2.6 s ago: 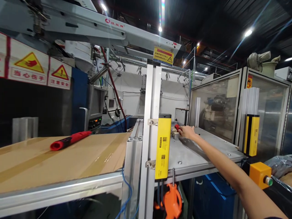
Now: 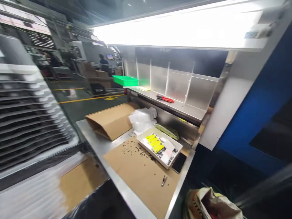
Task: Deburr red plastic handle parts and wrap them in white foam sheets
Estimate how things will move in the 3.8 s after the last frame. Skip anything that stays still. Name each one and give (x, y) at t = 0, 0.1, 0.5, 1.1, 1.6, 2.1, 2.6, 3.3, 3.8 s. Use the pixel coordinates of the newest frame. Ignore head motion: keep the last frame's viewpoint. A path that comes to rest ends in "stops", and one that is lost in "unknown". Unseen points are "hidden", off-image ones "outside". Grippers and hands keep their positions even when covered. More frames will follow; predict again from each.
red plastic handle with black grip: hidden hidden hidden (123, 160) (130, 158) (132, 151) (139, 147) (141, 147) (141, 145)

